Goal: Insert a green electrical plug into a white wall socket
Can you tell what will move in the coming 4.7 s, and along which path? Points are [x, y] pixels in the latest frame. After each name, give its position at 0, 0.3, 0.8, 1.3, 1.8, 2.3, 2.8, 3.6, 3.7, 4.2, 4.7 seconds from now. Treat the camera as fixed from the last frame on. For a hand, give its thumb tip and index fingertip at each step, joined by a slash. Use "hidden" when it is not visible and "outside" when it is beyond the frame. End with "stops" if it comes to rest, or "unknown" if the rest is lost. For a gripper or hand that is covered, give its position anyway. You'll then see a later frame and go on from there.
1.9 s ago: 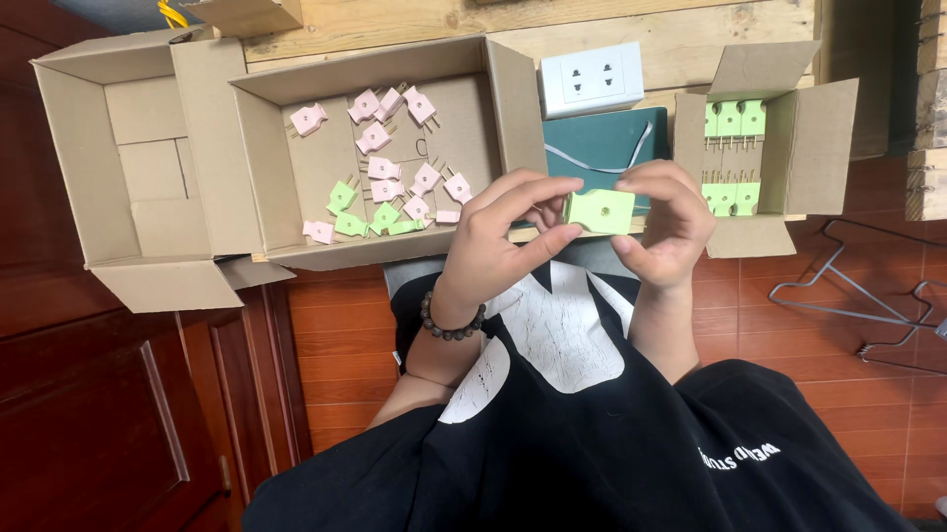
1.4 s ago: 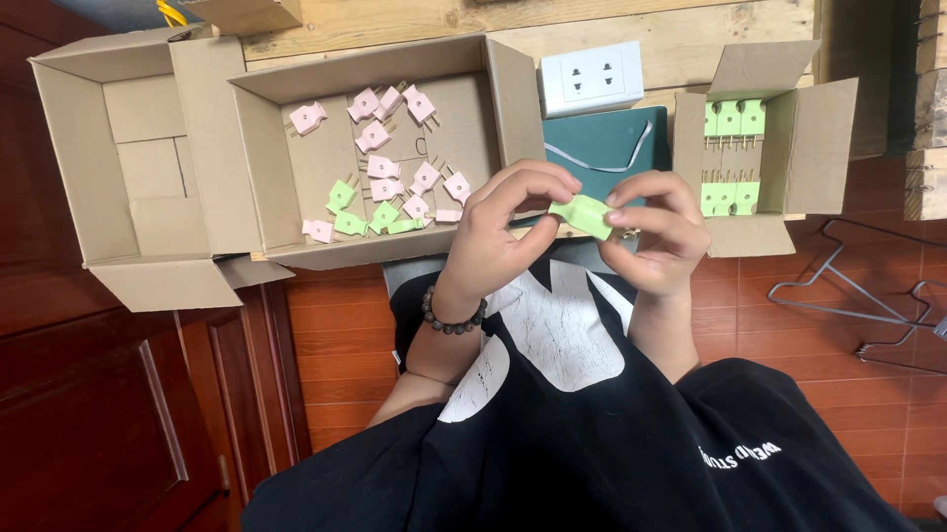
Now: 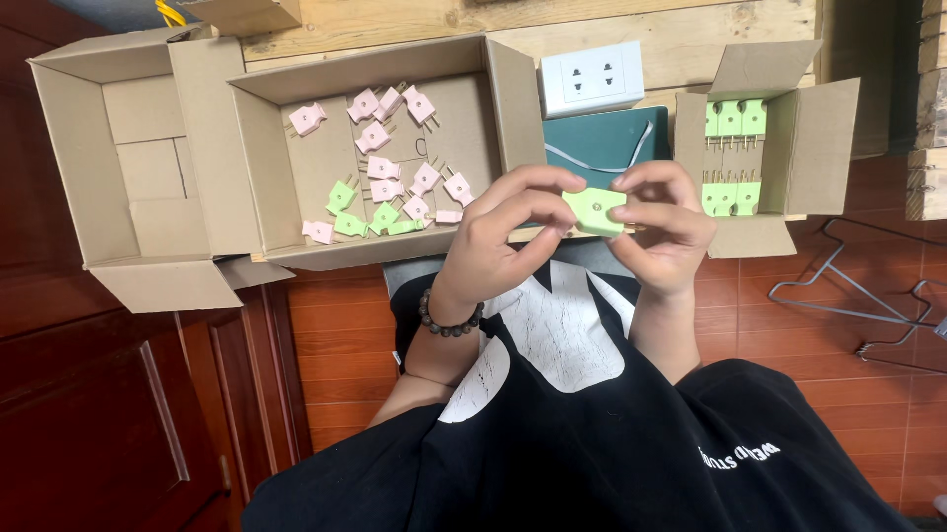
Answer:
green electrical plug: [596, 210] [593, 211] [591, 212] [569, 124] [581, 94] [589, 75] [616, 49] [625, 54] [626, 54] [631, 57] [605, 157]
left hand: [570, 219]/[579, 220] [565, 216]/[574, 214] [572, 216]/[580, 165] [571, 145]/[565, 111] [575, 70]/[575, 64] [573, 89]/[568, 79] [584, 57]/[617, 44] [602, 80]/[619, 88] [602, 80]/[618, 85] [623, 81]/[621, 52] [599, 178]/[599, 131]
right hand: [601, 228]/[613, 211] [597, 234]/[629, 196] [590, 238]/[655, 178] [578, 161]/[607, 109] [578, 125]/[595, 85] [575, 137]/[603, 85] [573, 137]/[601, 85] [564, 147]/[600, 102] [566, 147]/[599, 107] [567, 144]/[597, 105] [612, 181]/[621, 147]

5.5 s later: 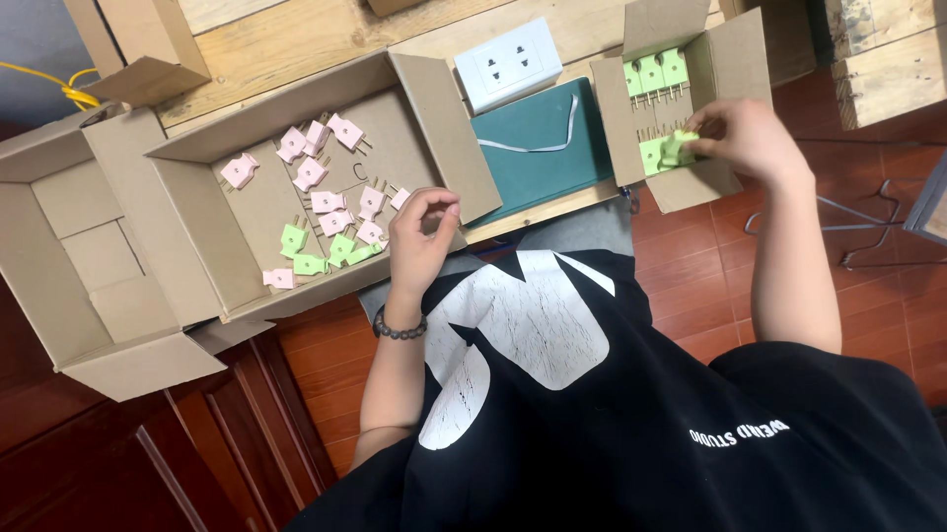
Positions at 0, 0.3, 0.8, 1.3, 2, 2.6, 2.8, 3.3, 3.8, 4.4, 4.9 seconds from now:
green electrical plug: [679, 146] [686, 151] [666, 163] stops
green electrical plug: [293, 238] [293, 238] [293, 238] [293, 238] [379, 196] [525, 217] [521, 218] [525, 234] [521, 229] stops
left hand: [453, 206]/[458, 202] [451, 209]/[455, 205] [380, 199]/[377, 184] [292, 219]/[280, 213] [378, 224]/[357, 185] [509, 230]/[505, 193] [508, 230]/[503, 193] [511, 265]/[496, 222] [514, 249]/[503, 206] [520, 248]/[516, 216] [515, 252]/[498, 206]
right hand: [685, 146]/[687, 130] [676, 151]/[671, 122] [558, 162]/[553, 155] [522, 199]/[524, 187] [492, 207]/[489, 182] [537, 235]/[547, 203] [531, 243]/[541, 208] [543, 246]/[543, 217] [534, 253]/[540, 216] [514, 225]/[517, 183] [532, 238]/[535, 198]

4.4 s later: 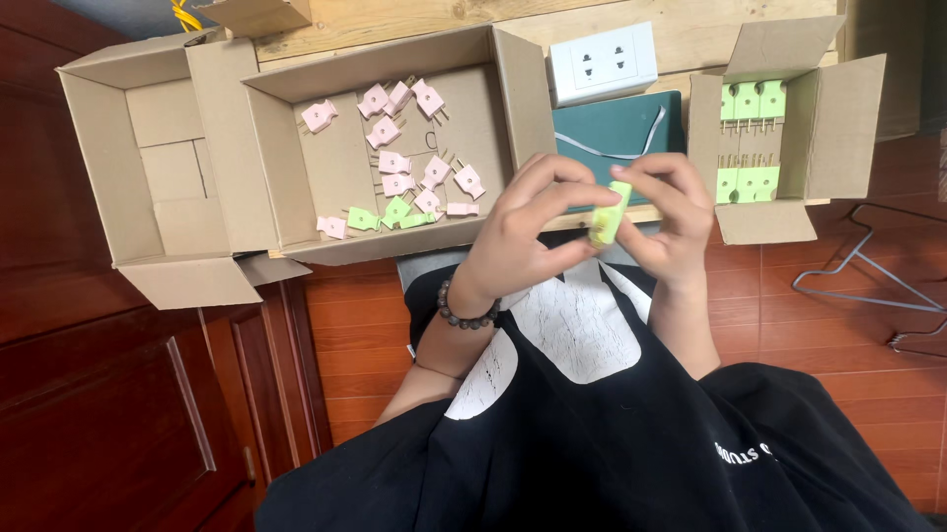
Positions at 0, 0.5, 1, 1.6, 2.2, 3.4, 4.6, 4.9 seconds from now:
green electrical plug: [608, 216] [609, 211] [613, 215] [597, 195] [608, 201] [616, 197] [613, 208] [608, 210]
left hand: [608, 233]/[621, 198] [604, 237]/[601, 185] [621, 231]/[626, 189] [599, 219]/[602, 166] [590, 219]/[607, 175] [587, 215]/[572, 134] [584, 216]/[594, 185] [576, 203]/[586, 202]
right hand: [601, 212]/[613, 171] [615, 229]/[626, 191] [582, 215]/[593, 189] [604, 233]/[625, 177] [602, 219]/[630, 172] [614, 221]/[648, 178] [617, 234]/[642, 193] [612, 225]/[630, 211]

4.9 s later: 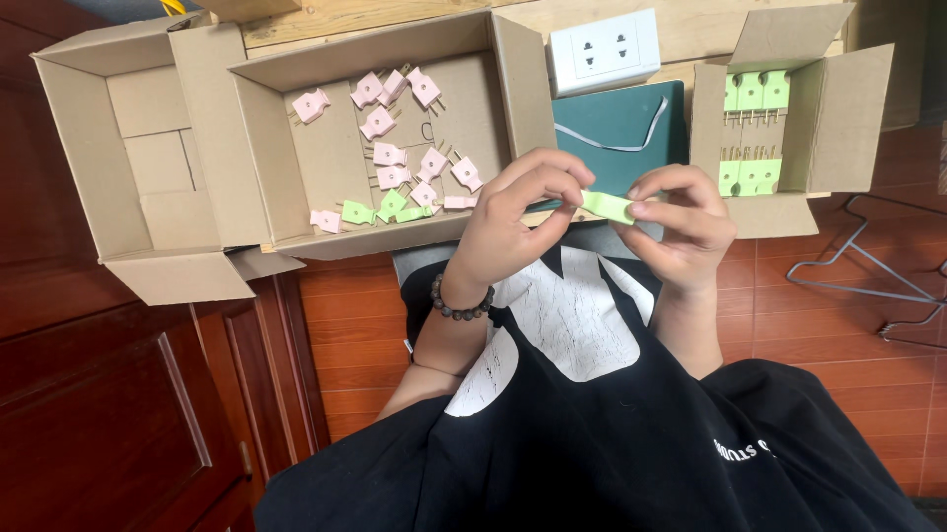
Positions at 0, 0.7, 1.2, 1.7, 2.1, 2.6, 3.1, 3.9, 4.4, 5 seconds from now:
left hand: [577, 200]/[588, 199] [608, 226]/[614, 182] [615, 215]/[623, 179] [607, 218]/[605, 170] [603, 242]/[596, 204] [590, 214]/[607, 212] [603, 223]/[622, 194] [601, 218]/[616, 180] [610, 222]/[623, 188] [606, 237]/[612, 184]
right hand: [613, 221]/[632, 207] [618, 218]/[626, 172] [621, 214]/[639, 138] [628, 216]/[626, 175] [623, 236]/[621, 205] [616, 221]/[627, 205] [629, 202]/[621, 172] [616, 221]/[619, 172] [622, 218]/[593, 166] [626, 225]/[634, 193]

